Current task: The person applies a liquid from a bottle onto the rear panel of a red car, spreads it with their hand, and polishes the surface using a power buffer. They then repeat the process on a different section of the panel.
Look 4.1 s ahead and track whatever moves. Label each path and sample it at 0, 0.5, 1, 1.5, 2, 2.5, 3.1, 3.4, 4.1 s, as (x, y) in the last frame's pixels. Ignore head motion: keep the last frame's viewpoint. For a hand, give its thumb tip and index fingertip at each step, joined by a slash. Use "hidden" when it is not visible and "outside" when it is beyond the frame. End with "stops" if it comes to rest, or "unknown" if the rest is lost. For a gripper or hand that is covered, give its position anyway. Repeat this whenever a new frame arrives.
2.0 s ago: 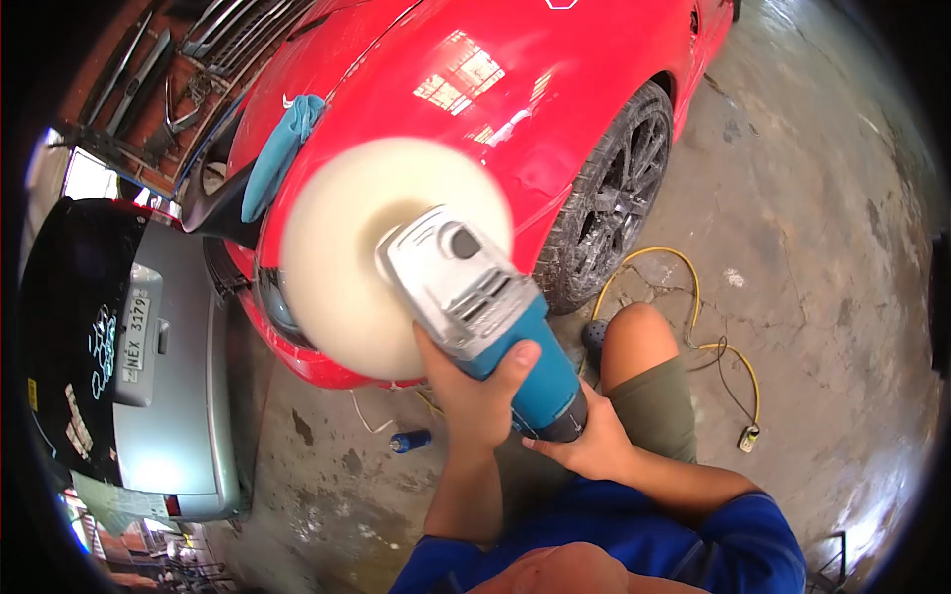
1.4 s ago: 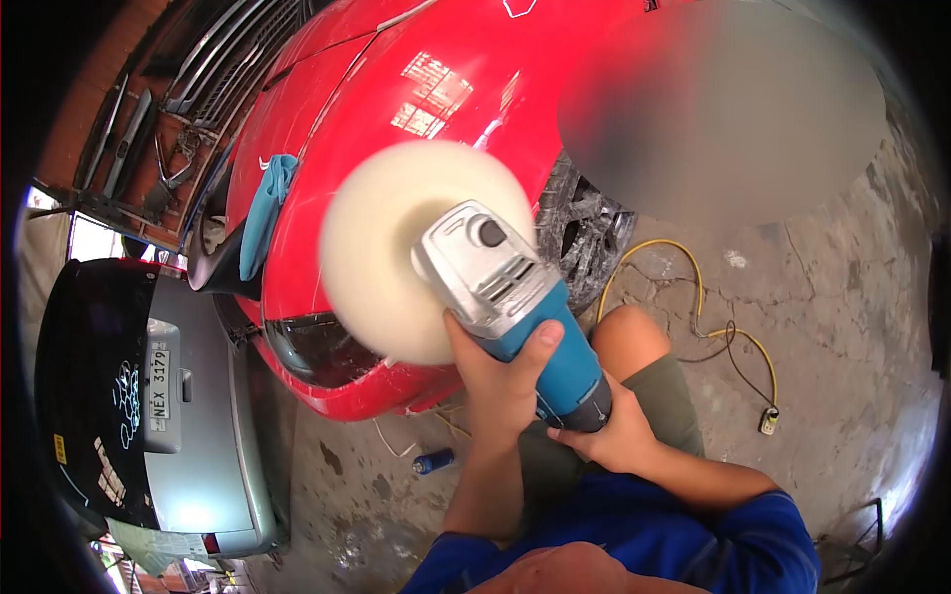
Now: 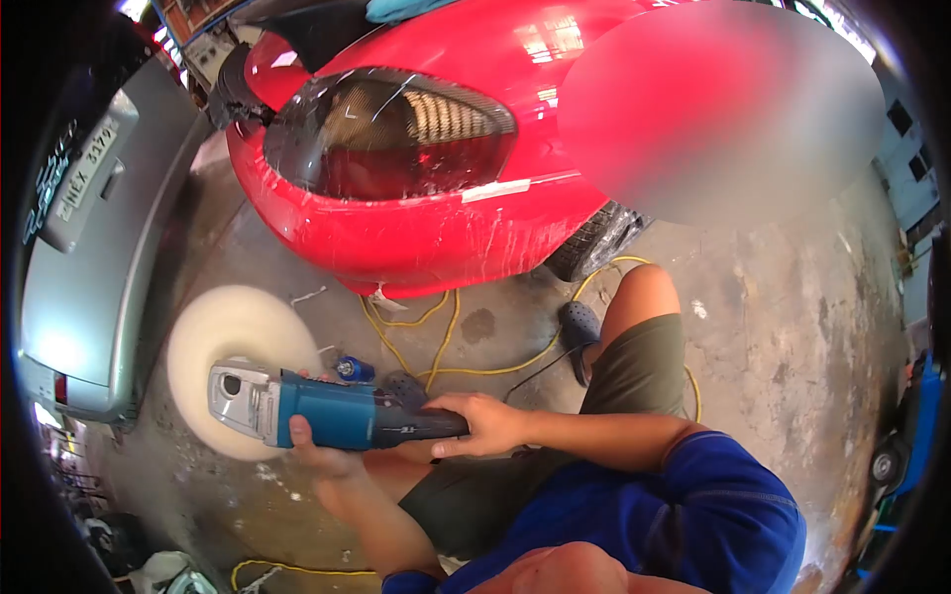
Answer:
teal power buffer with white wool pad: (290, 407) (272, 458) (263, 449) (278, 433) (294, 368) (293, 366) (315, 364) (317, 363) (281, 424)
blue polish bottle: (354, 368) (354, 368) (367, 374) (464, 221) outside outside outside outside (379, 300)
left hand: (287, 420)/(294, 373) (294, 480)/(267, 440) (285, 460)/(265, 434) (304, 449)/(266, 407) (331, 385)/(285, 345) (330, 383)/(292, 352) (335, 376)/(299, 354) (338, 374)/(295, 354) (310, 418)/(274, 417)
right hand: (434, 448)/(429, 412) (360, 402)/(337, 375) (374, 388)/(357, 366) (484, 256)/(431, 163) outside outside outside outside (382, 317)/(368, 256)

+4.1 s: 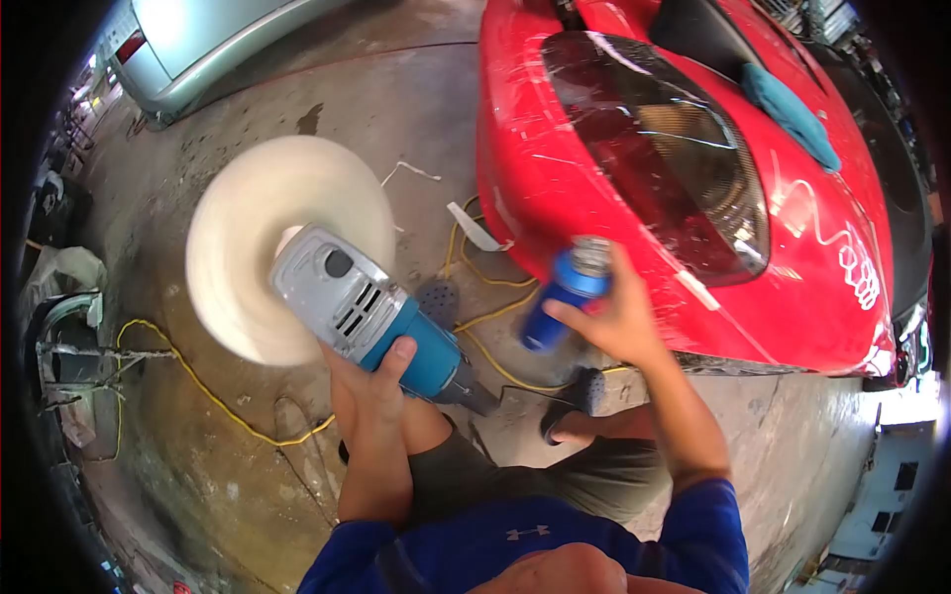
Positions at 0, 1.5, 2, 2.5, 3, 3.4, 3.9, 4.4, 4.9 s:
teal power buffer with white wool pad: (354, 307) (388, 197) (406, 187) (395, 178) (408, 133) (575, 140) (814, 248) (811, 240) (781, 220)
blue polish bottle: (566, 294) (421, 221) (421, 221) (421, 221) (421, 221) hidden hidden hidden hidden
light blue microfiber cloth: (791, 114) (791, 114) (791, 114) (793, 29) (749, 29) stops
left hand: (405, 339)/(342, 286) (399, 220)/(392, 189) (369, 209)/(428, 165) (350, 203)/(410, 162) (355, 157)/(417, 111) (579, 161)/(628, 159) (839, 295)/(814, 237) (841, 283)/(810, 228) (818, 263)/(768, 225)
right hand: (551, 307)/(582, 243) (450, 365)/(451, 368) (757, 211)/(778, 237) (791, 22)/(803, 14) (595, 258)/(579, 224) (502, 370)/(524, 318) (689, 457)/(664, 399) (678, 452)/(656, 423) (635, 438)/(624, 417)

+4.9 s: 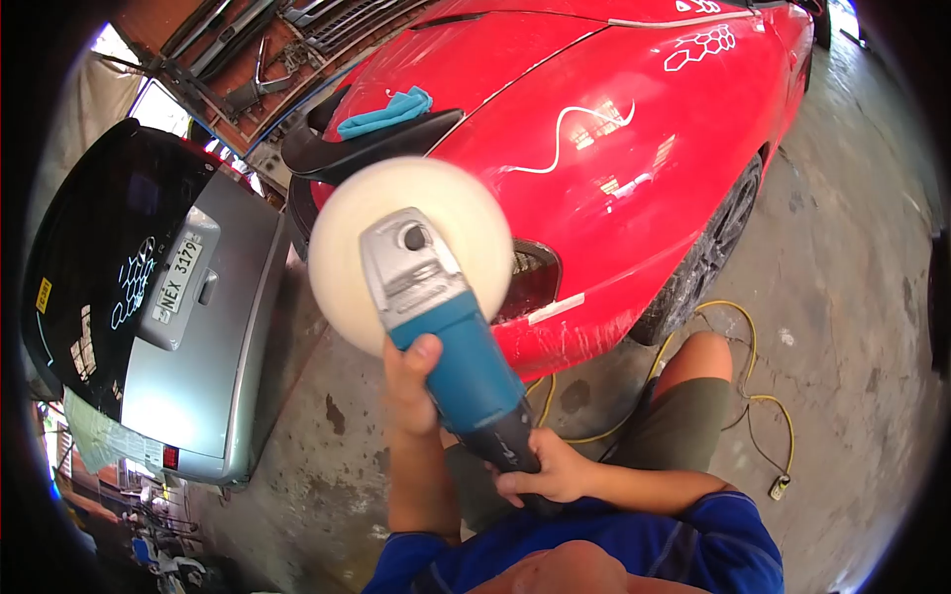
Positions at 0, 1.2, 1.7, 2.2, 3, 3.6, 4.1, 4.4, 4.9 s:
teal power buffer with white wool pad: (431, 304) (459, 323) (394, 307) (423, 291) (669, 178) (493, 276) (427, 307) (543, 308) (503, 213)
left hand: (417, 340)/(447, 300) (480, 377)/(468, 322) (382, 336)/(411, 303) (371, 308)/(433, 272) (727, 186)/(655, 150) (497, 300)/(499, 260) (415, 334)/(450, 289) (563, 355)/(547, 290) (461, 169)/(520, 182)
right hand: (493, 482)/(495, 472) (501, 499)/(494, 477) (455, 476)/(449, 450) (480, 474)/(487, 441) (725, 359)/(650, 349) (528, 467)/(528, 462) (478, 470)/(484, 451) (525, 484)/(527, 475) (547, 386)/(546, 404)

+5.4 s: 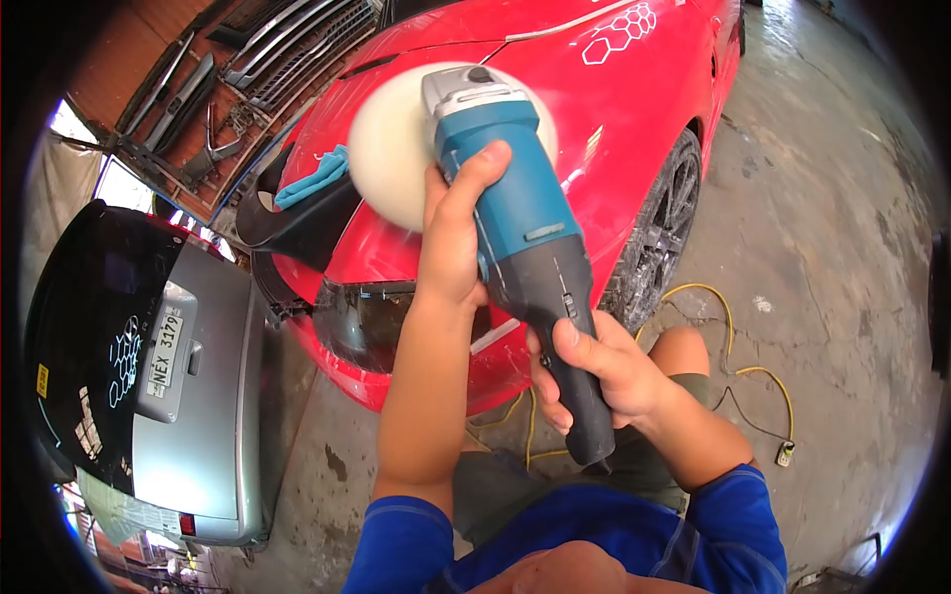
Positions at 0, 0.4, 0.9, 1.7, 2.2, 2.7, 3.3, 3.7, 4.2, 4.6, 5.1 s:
teal power buffer with white wool pad: (493, 181) (434, 241) (375, 308) (356, 368) (535, 211) (553, 231) (431, 317) (387, 358) (488, 288) (590, 229) (538, 266)
left hand: (486, 143)/(506, 144) (417, 227)/(453, 214) (352, 310)/(400, 277) (334, 392)/(372, 350) (521, 203)/(542, 203) (565, 231)/(544, 201) (425, 336)/(448, 295) (382, 387)/(405, 336) (500, 316)/(491, 273) (596, 258)/(612, 238) (550, 310)/(570, 273)
right hand: (559, 317)/(530, 348) (504, 403)/(489, 409) (444, 452)/(449, 459) (440, 500)/(449, 497) (610, 359)/(563, 385) (620, 383)/(572, 402) (518, 454)/(512, 461) (481, 480)/(492, 483) (576, 436)/(553, 452) (660, 380)/(598, 405) (610, 423)/(564, 439)

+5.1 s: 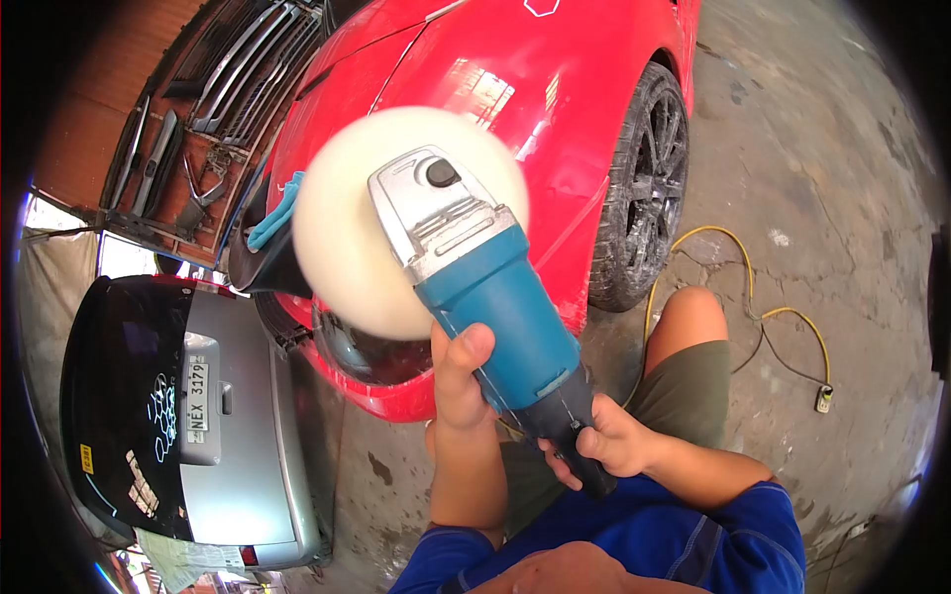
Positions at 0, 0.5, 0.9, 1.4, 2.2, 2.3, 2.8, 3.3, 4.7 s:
teal power buffer with white wool pad: (470, 270) (418, 338) (384, 376) (374, 388) (367, 368) (367, 351) (400, 217) (418, 186) (368, 297)
left hand: (470, 330)/(517, 266) (417, 403)/(464, 325) (384, 435)/(420, 357) (380, 441)/(405, 368) (350, 421)/(399, 354) (345, 402)/(393, 334) (349, 254)/(453, 179) (357, 221)/(467, 154) (322, 360)/(409, 263)
right hand: (582, 435)/(544, 448) (531, 476)/(517, 478) (490, 488)/(487, 466) (490, 492)/(493, 450) (516, 519)/(486, 454) (520, 515)/(494, 466) (550, 466)/(551, 430) (542, 449)/(549, 417) (503, 497)/(515, 471)

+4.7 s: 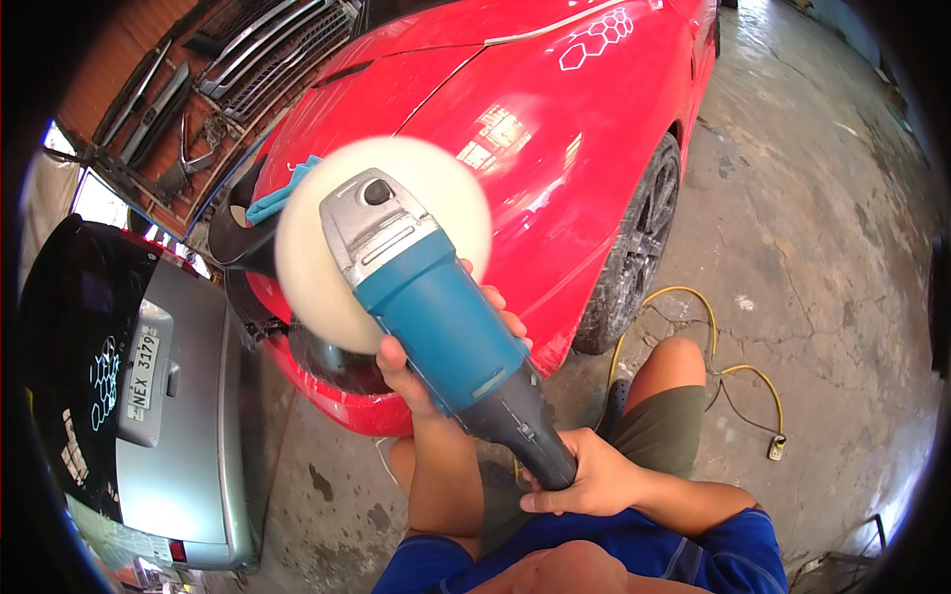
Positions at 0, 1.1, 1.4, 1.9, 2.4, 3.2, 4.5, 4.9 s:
teal power buffer with white wool pad: (419, 290) (367, 362) (458, 264) (537, 231) (557, 211) (527, 250) (419, 334) (395, 369)
left hand: (364, 346)/(467, 264) (332, 420)/(409, 325) (419, 304)/(504, 243) (546, 196)/(536, 133) (583, 177)/(563, 127) (558, 222)/(530, 163) (423, 346)/(403, 259) (390, 409)/(371, 311)
right hand: (524, 506)/(532, 481) (509, 531)/(515, 507) (553, 484)/(555, 461) (592, 457)/(581, 435) (598, 444)/(597, 435) (573, 475)/(575, 460) (523, 516)/(524, 489) (518, 530)/(523, 503)

